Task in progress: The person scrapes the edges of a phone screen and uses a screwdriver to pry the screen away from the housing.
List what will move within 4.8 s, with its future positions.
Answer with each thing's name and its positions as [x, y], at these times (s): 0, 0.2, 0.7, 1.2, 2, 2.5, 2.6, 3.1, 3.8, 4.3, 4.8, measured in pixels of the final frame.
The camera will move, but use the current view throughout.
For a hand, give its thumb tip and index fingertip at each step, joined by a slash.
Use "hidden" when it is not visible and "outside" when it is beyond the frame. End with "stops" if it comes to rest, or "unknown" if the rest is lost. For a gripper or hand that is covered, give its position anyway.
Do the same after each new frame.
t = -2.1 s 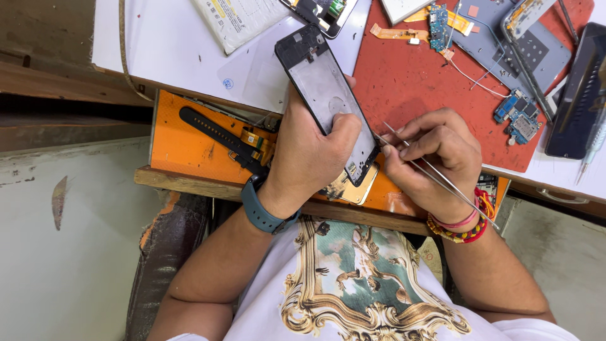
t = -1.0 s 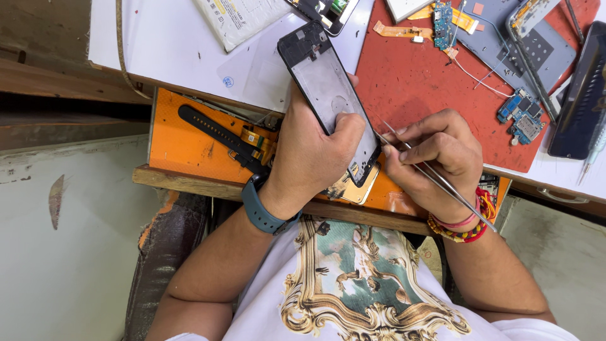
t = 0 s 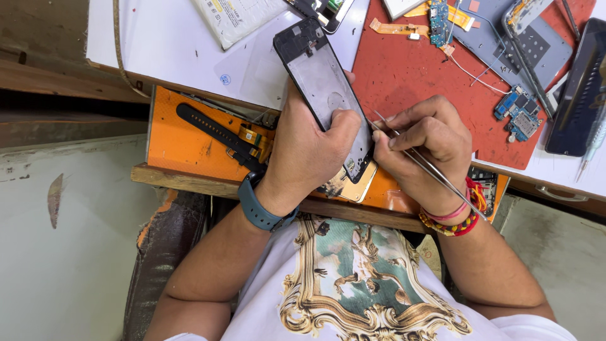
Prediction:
black phone frame with grey metal plate: [325, 98] [324, 97] [329, 99] [329, 98] [329, 97] [336, 100] stops
metal tweezers: [429, 168] [429, 168] [441, 184] [503, 182] [394, 160] [391, 155] [389, 156] [395, 161] [460, 159] [454, 167] [441, 179]
left hand: [343, 109]/[336, 74] [343, 109]/[337, 74] [346, 112]/[341, 77] [347, 111]/[341, 79] [346, 111]/[344, 85] [349, 115]/[345, 90] [350, 113]/[345, 84] [351, 113]/[346, 81] [349, 109]/[344, 77] [348, 111]/[344, 81] [349, 109]/[346, 81]
right hand: [375, 135]/[399, 146] [376, 135]/[400, 146] [387, 150]/[409, 161] [442, 142]/[430, 141] [394, 148]/[371, 130] [398, 149]/[376, 125] [400, 150]/[378, 128] [398, 157]/[387, 143] [406, 145]/[430, 138] [402, 146]/[422, 151] [391, 150]/[414, 160]

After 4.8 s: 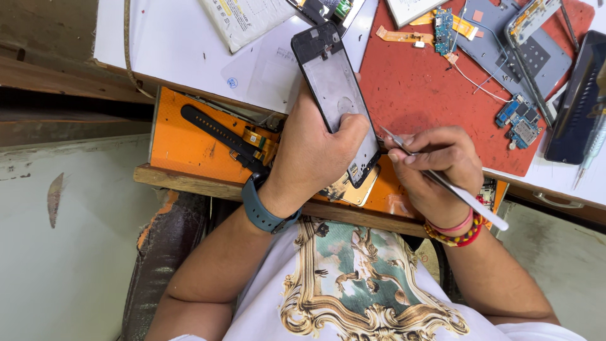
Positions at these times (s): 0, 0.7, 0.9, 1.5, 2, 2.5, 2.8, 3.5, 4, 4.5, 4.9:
metal tweezers: [443, 181] [413, 191] [409, 183] [436, 181] [424, 180] [426, 180] [424, 177] [421, 163] [421, 149] [411, 113] [407, 86]
right hand: [393, 152]/[416, 162] [373, 166]/[384, 176] [370, 167]/[376, 170] [390, 151]/[408, 159] [383, 152]/[399, 163] [383, 149]/[397, 158] [378, 142]/[395, 152] [373, 129]/[391, 136] [369, 115]/[388, 122] [357, 83]/[375, 88] [354, 54]/[370, 66]

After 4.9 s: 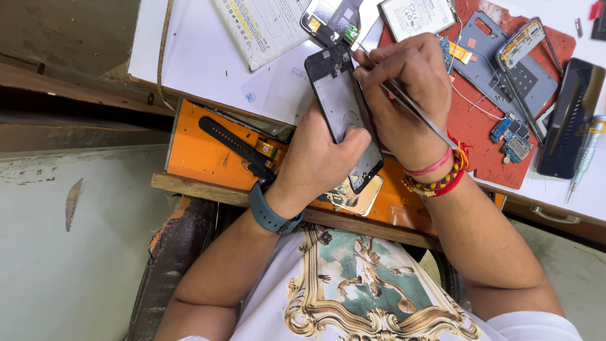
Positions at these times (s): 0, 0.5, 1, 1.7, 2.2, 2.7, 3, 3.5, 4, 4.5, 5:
black phone frame with grey metal plate: [344, 116] [341, 114] [347, 92] [351, 117] [347, 107] [337, 84] [334, 77] stops
metal tweezers: [407, 101] [471, 121] [514, 183] [463, 174] [462, 175] [486, 128] [483, 118] [471, 110] [471, 110] [473, 114] [473, 108]
left hand: [357, 127]/[359, 101] [353, 125]/[362, 99] [365, 120]/[365, 80] [374, 139]/[343, 69] [367, 132]/[336, 59] [356, 106]/[353, 68] [353, 96]/[357, 62] [356, 98]/[358, 63] stops
right hand: [359, 72]/[374, 83] [403, 96]/[427, 94] [457, 155]/[488, 153] [413, 147]/[432, 152] [409, 156]/[433, 147] [422, 148]/[464, 120] [442, 131]/[456, 116] [436, 123]/[450, 110] [435, 125]/[451, 113] [435, 127]/[457, 111] [430, 124]/[452, 111]

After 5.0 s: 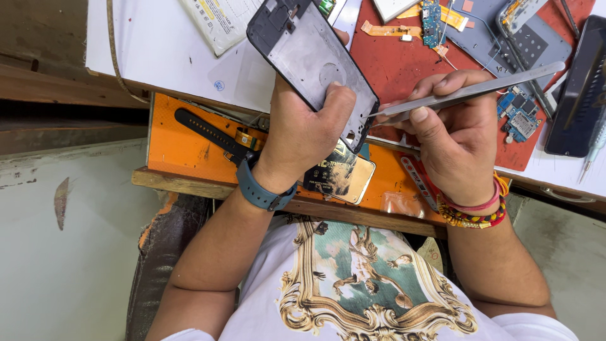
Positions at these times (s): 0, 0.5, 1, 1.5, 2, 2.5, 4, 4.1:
black phone frame with grey metal plate: [314, 66] [312, 68] [314, 67] [314, 68] [314, 68] [314, 76] [326, 107] [346, 121]
metal tweezers: [467, 92] [463, 82] [458, 75] [460, 84] [457, 83] [466, 109] [399, 181] [399, 198]
left hand: [339, 87]/[336, 45] [338, 90]/[335, 47] [339, 90]/[339, 46] [338, 90]/[338, 48] [338, 92]/[338, 49] [338, 106]/[336, 62] [334, 114]/[355, 80] [321, 110]/[380, 104]
right hand: [419, 111]/[443, 96] [416, 104]/[437, 88] [413, 102]/[431, 83] [415, 107]/[436, 90] [410, 108]/[431, 91] [417, 133]/[439, 117] [398, 201]/[403, 174] [395, 205]/[399, 182]

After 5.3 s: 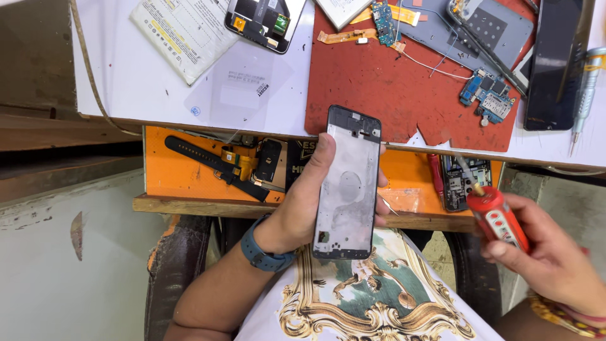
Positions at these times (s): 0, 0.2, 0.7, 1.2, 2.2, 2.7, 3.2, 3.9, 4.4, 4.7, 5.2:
black phone frame with grey metal plate: [347, 183] [354, 182] [357, 184] [359, 184] [365, 179] [365, 180] [348, 188] stops
red electric screwdriver tool: [497, 220] [449, 225] [418, 228] [420, 227] [407, 213] [414, 212] [462, 178] [453, 172] stops
left hand: [318, 136]/[380, 151] [329, 152]/[382, 151] [335, 167]/[382, 158] [344, 173]/[371, 165] [359, 175]/[378, 171] [358, 172]/[380, 168] [339, 160]/[359, 169] stops
right hand: [494, 247]/[490, 205] [470, 219]/[437, 203] [420, 210]/[389, 203] [420, 208]/[401, 214] [391, 219]/[402, 201] [403, 219]/[411, 197] [447, 193]/[465, 154] [441, 188]/[460, 156] stops

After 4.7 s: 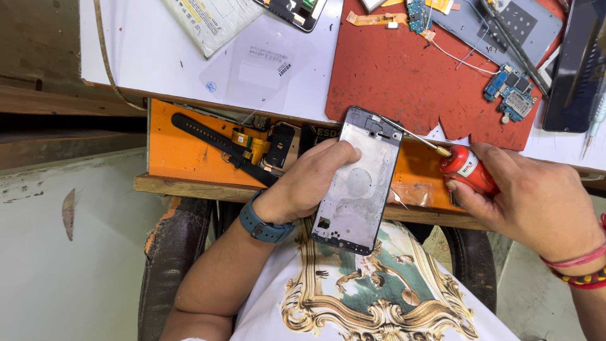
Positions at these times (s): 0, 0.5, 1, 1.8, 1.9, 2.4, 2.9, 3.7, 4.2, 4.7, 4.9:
red electric screwdriver tool: [469, 171] [469, 172] [468, 171] [468, 171] [467, 171] [470, 171] [469, 173] [480, 178] [484, 179] [466, 171] [460, 167]
right hand: [456, 188]/[478, 154] [456, 189]/[479, 157] [456, 187]/[479, 156] [454, 188]/[477, 158] [455, 188]/[477, 158] [457, 187]/[479, 155] [455, 189]/[474, 154] [466, 193]/[482, 152] [469, 194]/[487, 149] [453, 184]/[480, 161] [447, 182]/[476, 158]

